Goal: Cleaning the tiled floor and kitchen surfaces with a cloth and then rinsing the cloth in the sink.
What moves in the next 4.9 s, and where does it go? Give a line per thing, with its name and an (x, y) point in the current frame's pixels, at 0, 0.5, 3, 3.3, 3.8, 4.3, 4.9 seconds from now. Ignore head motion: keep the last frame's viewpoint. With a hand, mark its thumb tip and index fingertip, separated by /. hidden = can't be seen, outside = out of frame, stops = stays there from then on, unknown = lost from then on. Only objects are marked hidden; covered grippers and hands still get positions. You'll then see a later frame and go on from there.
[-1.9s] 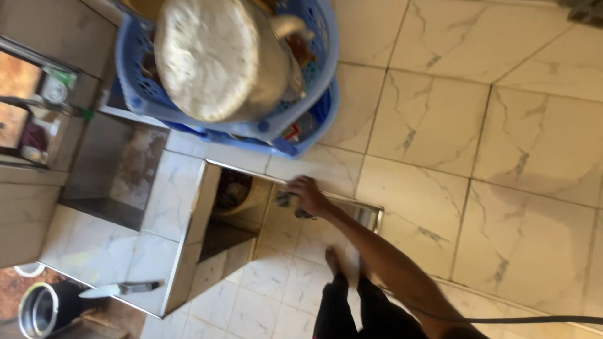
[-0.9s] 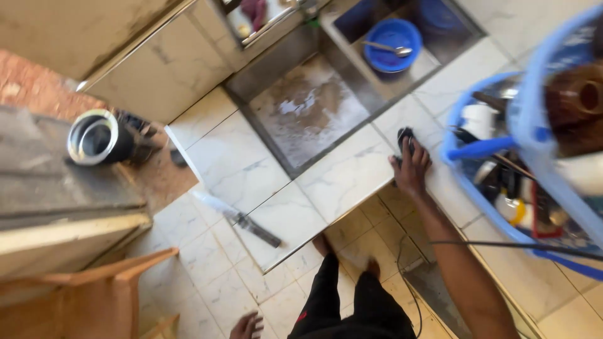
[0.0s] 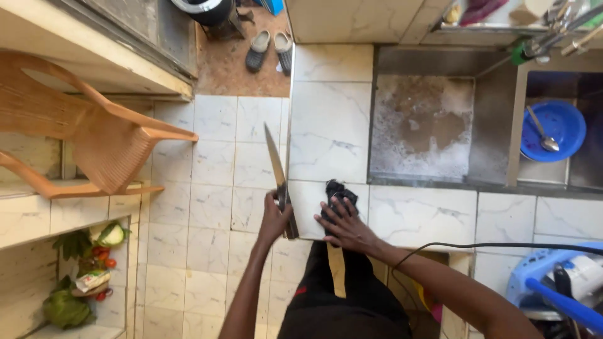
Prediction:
dark cleaning cloth: (337, 202) (321, 140) (524, 237) (565, 220) (582, 225) outside (529, 201)
large kitchen knife with dark handle: (280, 181) (243, 231) (330, 96) stops
left hand: (291, 208)/(278, 193) (258, 249)/(246, 235) (359, 171)/(362, 141) (386, 183)/(386, 154) (388, 188)/(388, 158) (386, 191)/(383, 161) (390, 185)/(389, 154)
right hand: (319, 242)/(312, 218) (298, 157)/(311, 128) (491, 220)/(530, 235) (546, 205)/(576, 220) (569, 204)/(592, 233) outside (528, 183)/(536, 174)

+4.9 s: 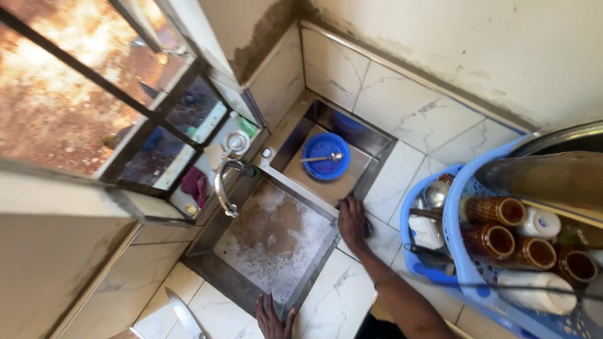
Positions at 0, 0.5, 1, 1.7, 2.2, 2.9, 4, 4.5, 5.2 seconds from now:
dark cleaning cloth: (356, 217) (300, 248) (274, 241) (261, 207) (264, 207) (254, 219) (269, 221) (248, 226) (249, 223)
left hand: (294, 307)/(268, 292) (273, 252)/(284, 241) (263, 225)/(269, 229) (249, 202)/(251, 201) (252, 194)/(259, 197) (259, 213)/(252, 218) (257, 203)/(266, 210) (232, 213)/(238, 206) (239, 218)/(242, 216)
right hand: (343, 210)/(338, 201) (297, 230)/(297, 220) (264, 163)/(259, 164) (225, 166)/(216, 162) (223, 150)/(216, 159) (257, 202)/(258, 211) (268, 211)/(264, 206) (248, 213)/(251, 212) (237, 212)/(250, 207)

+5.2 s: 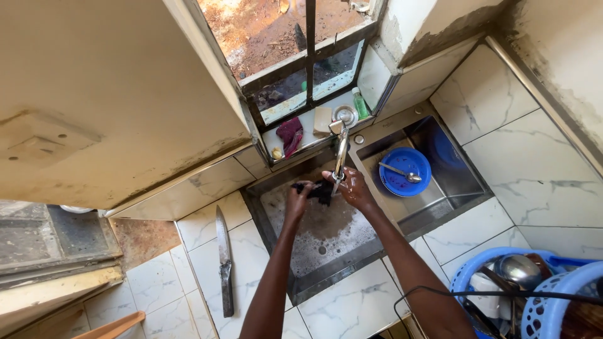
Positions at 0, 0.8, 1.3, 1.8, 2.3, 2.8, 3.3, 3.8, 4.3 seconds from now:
dark cleaning cloth: (318, 191) (325, 186) (324, 196) (319, 195) (311, 194) (315, 191) (316, 196) (319, 201) (312, 205)
left hand: (310, 182)/(311, 181) (320, 182)/(327, 174) (319, 215)/(317, 197) (313, 187)/(322, 193) (328, 190)/(320, 192) (298, 179)/(298, 189) (317, 175)/(330, 179) (296, 179)/(301, 191) (297, 214)/(283, 198)
right hand: (319, 176)/(329, 178) (321, 189)/(326, 190) (321, 184)/(319, 176) (301, 204)/(305, 200) (318, 183)/(319, 184) (304, 199)/(310, 182) (299, 199)/(309, 201) (322, 200)/(325, 201) (320, 204)/(321, 191)

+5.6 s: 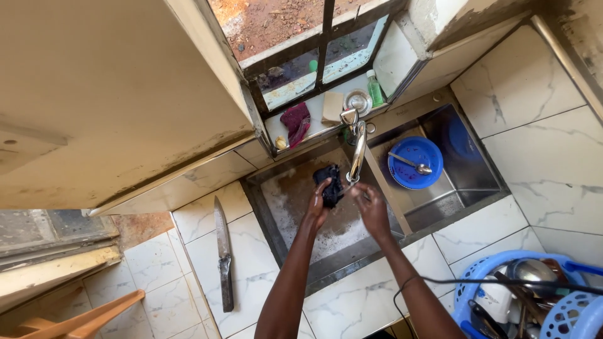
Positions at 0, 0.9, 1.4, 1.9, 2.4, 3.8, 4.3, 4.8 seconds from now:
dark cleaning cloth: (329, 185) (334, 198) (333, 206) (327, 239) (317, 247) (307, 268) (309, 272) (334, 237)
left hand: (332, 178)/(334, 177) (317, 172)/(346, 150) (333, 169)/(340, 179) (312, 211)/(318, 215) (289, 216)/(301, 216) (281, 233)/(294, 236) (284, 234)/(297, 238) (316, 204)/(328, 205)
right hand: (350, 191)/(352, 190) (334, 194)/(328, 201) (326, 211)/(330, 213) (325, 246)/(331, 249) (350, 115)/(357, 112) (352, 109)/(342, 116) (345, 122)/(341, 117) (338, 126)/(347, 114)

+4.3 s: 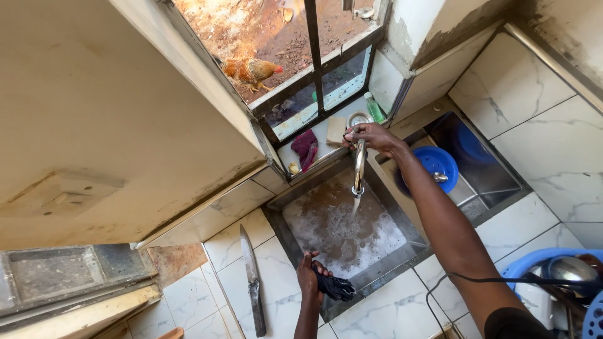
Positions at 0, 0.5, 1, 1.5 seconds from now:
dark cleaning cloth: (334, 286) (355, 249) (328, 311) (332, 309)
left hand: (307, 251)/(319, 254) (334, 218)/(346, 219) (305, 273)/(314, 276) (307, 270)/(316, 271)

